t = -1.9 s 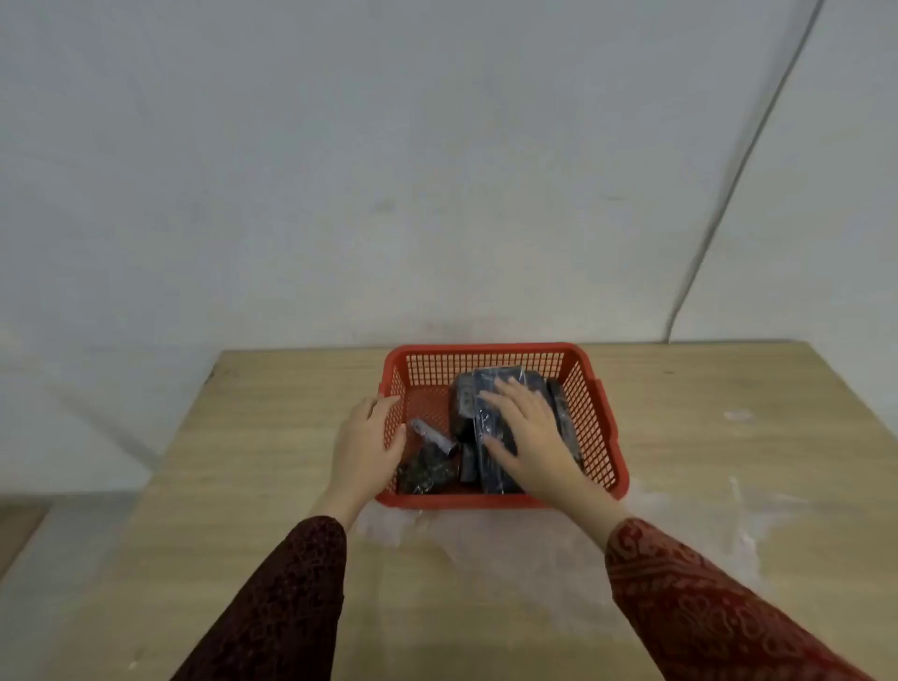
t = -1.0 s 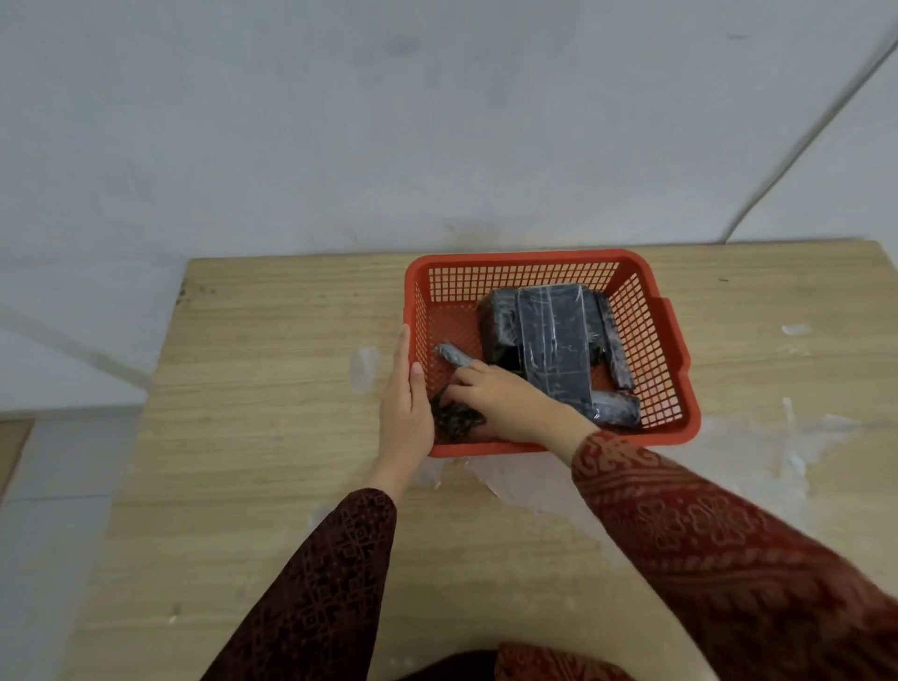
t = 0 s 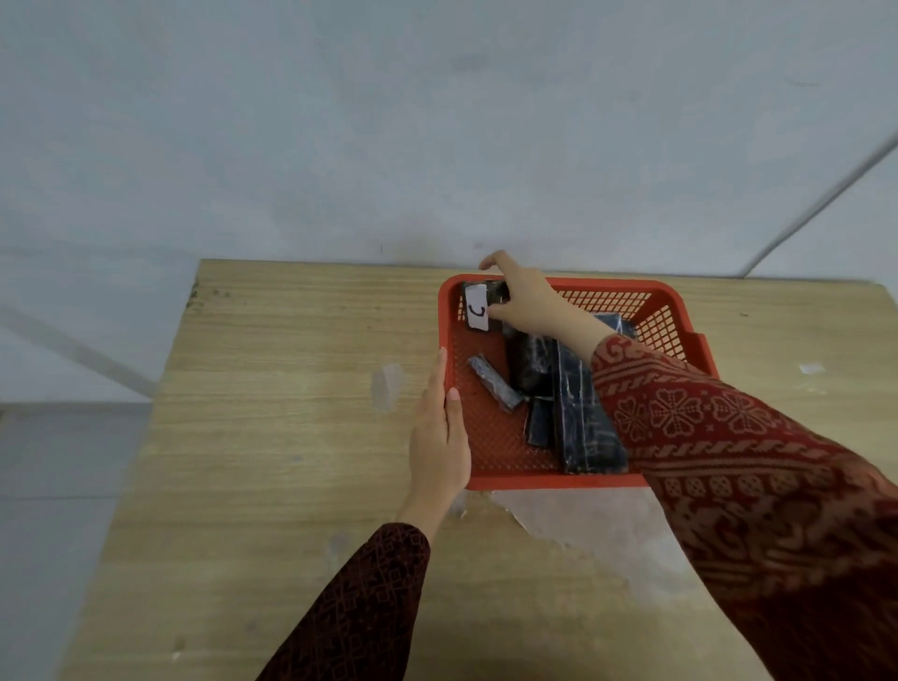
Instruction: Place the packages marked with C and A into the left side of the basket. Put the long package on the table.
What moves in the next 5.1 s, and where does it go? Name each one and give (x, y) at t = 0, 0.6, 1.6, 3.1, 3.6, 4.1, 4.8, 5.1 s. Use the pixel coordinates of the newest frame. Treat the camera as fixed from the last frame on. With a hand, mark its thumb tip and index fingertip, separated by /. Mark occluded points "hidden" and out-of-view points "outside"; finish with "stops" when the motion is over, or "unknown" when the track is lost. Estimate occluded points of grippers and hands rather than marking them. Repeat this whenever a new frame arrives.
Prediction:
small dark greenish package marked C: (484, 306) (473, 332) (481, 336) stops
long flat black package marked A: (589, 400) (589, 400) (589, 400) (589, 400) (593, 387) (733, 387) (777, 492) (769, 484)
left hand: (454, 389)/(443, 350) (452, 390)/(440, 351) (455, 389)/(443, 351) (455, 392)/(446, 353) (462, 401)/(448, 361) (592, 457)/(582, 445) (599, 470)/(578, 477) (595, 469)/(576, 480)
right hand: (490, 310)/(488, 281) (487, 330)/(495, 304) (489, 366)/(475, 347) (526, 408)/(519, 390) (586, 417)/(625, 384) (751, 416)/(766, 400) (795, 477)/(813, 451) (631, 456)/(642, 423)

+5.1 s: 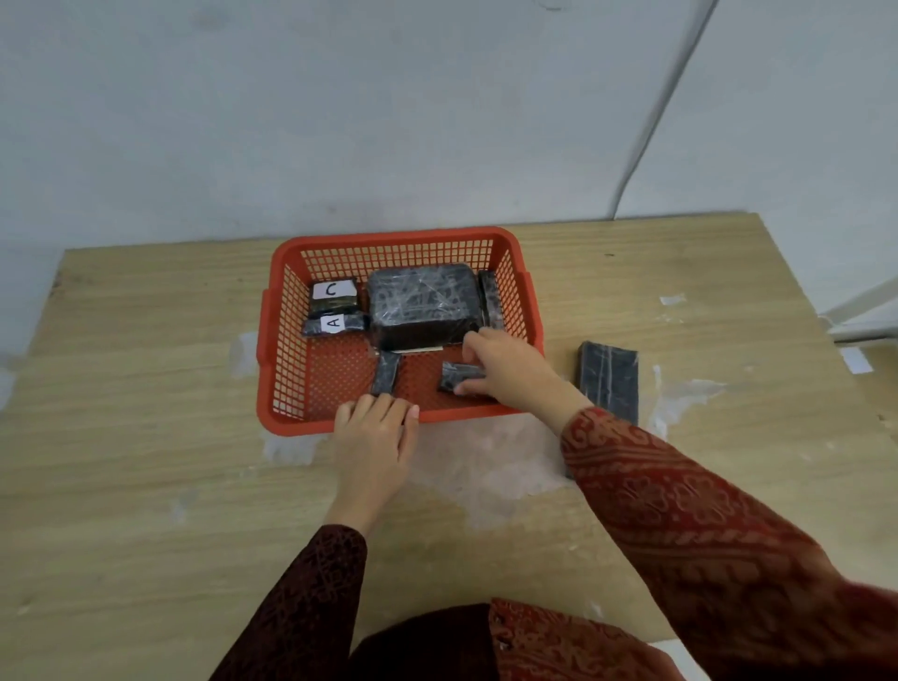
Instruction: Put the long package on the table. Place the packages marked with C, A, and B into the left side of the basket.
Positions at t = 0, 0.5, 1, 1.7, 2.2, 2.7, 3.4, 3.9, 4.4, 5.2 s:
small black package with wide C label: (464, 376) (449, 354) (333, 340) (323, 352) (317, 351) (322, 358) stops
short small black package marked A: (386, 372) (386, 372) (386, 372) hidden hidden (405, 365) (336, 390) (322, 385) stops
thin black stick package marked B: (491, 302) (491, 302) (491, 302) (491, 302) (491, 302) (491, 302) (491, 302) (491, 302) (485, 305) (434, 312)
left hand: (407, 404)/(403, 418) (345, 376)/(357, 364) (282, 348)/(259, 309) (279, 347)/(258, 310) (282, 347)/(260, 310) (282, 348)/(262, 310) stops
right hand: (455, 391)/(469, 360) (456, 350)/(463, 353) (347, 347)/(355, 321) (340, 351)/(355, 357) (340, 351)/(368, 372) (395, 391)/(429, 361) (355, 391)/(371, 377) (351, 378)/(366, 381) (488, 350)/(495, 328) (486, 336)/(457, 329)

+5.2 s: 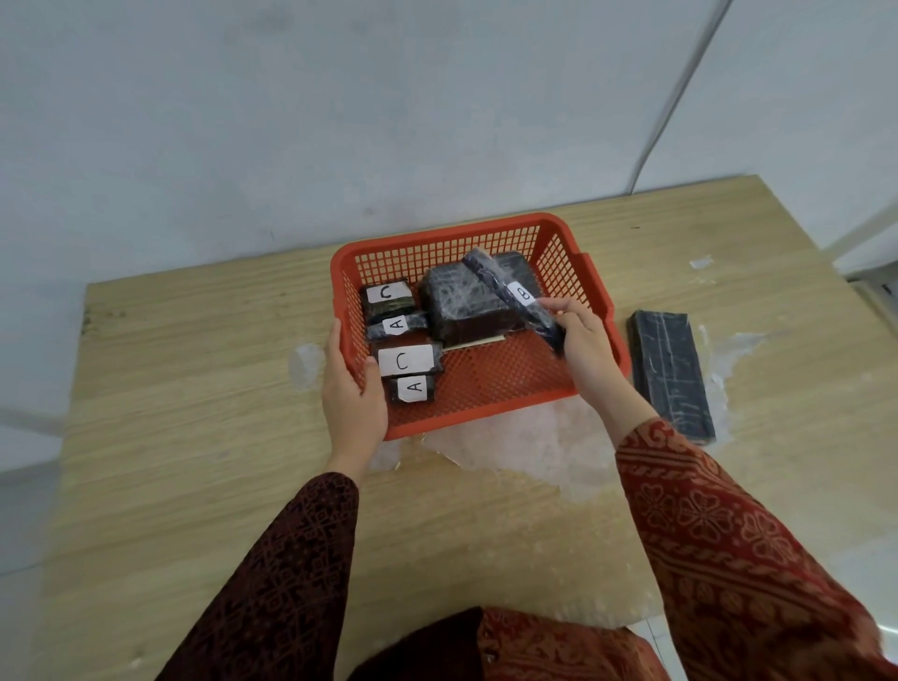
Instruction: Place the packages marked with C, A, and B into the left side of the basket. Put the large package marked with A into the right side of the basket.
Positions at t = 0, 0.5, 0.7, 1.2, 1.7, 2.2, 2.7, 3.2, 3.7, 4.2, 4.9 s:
thin black stick package marked B: (516, 296) (446, 403) (439, 403) (453, 401) stops
large wide black package marked A: (480, 296) (480, 296) (480, 296) (480, 296) (484, 293) (502, 268) (539, 298) (535, 336) (562, 355) (539, 318) (495, 280)
left hand: (368, 357)/(336, 320) (368, 356)/(338, 318) (368, 355)/(337, 318) (370, 356)/(338, 319) (428, 338)/(418, 312) (456, 296)/(434, 268) (486, 308)/(468, 279) (482, 308)/(473, 303) (507, 331)/(502, 328) (483, 336)/(481, 332) (499, 310)/(459, 272)
right hand: (561, 314)/(534, 311) (469, 397)/(467, 390) (461, 395)/(459, 387) (436, 382)/(440, 376) (522, 325)/(537, 280) (554, 334)/(572, 254) (601, 257)/(598, 247) (580, 302)/(568, 264) (580, 304)/(575, 281) (577, 306)/(591, 288) (526, 321)/(545, 278)

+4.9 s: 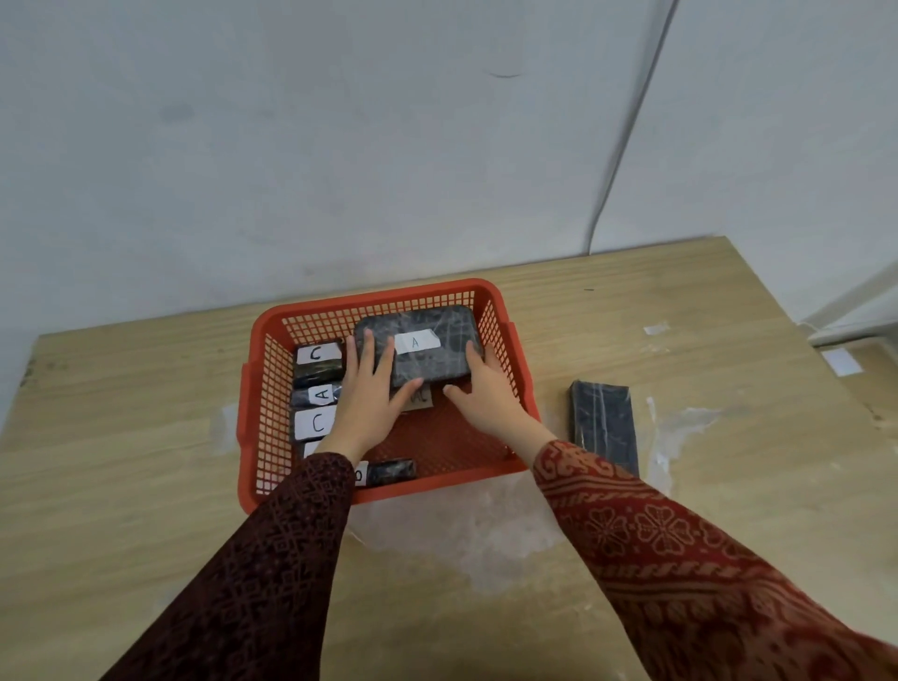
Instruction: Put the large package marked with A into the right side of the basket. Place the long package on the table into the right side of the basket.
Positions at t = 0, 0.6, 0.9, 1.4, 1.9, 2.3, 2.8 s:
long flat black package marked A: (605, 438) (605, 451) (619, 446) (604, 401) (433, 399) (421, 412) (431, 414)
left hand: (418, 379)/(385, 336) (568, 381)/(580, 342) (563, 423)/(615, 392) (582, 381)/(568, 350) (396, 402)/(346, 399) (392, 426)/(346, 409) (401, 425)/(371, 408)
right hand: (445, 391)/(473, 345) (563, 502)/(613, 455) (594, 499)/(629, 454) (713, 388)/(646, 388) (495, 381)/(507, 370) (477, 426)/(499, 376) (456, 435)/(481, 397)

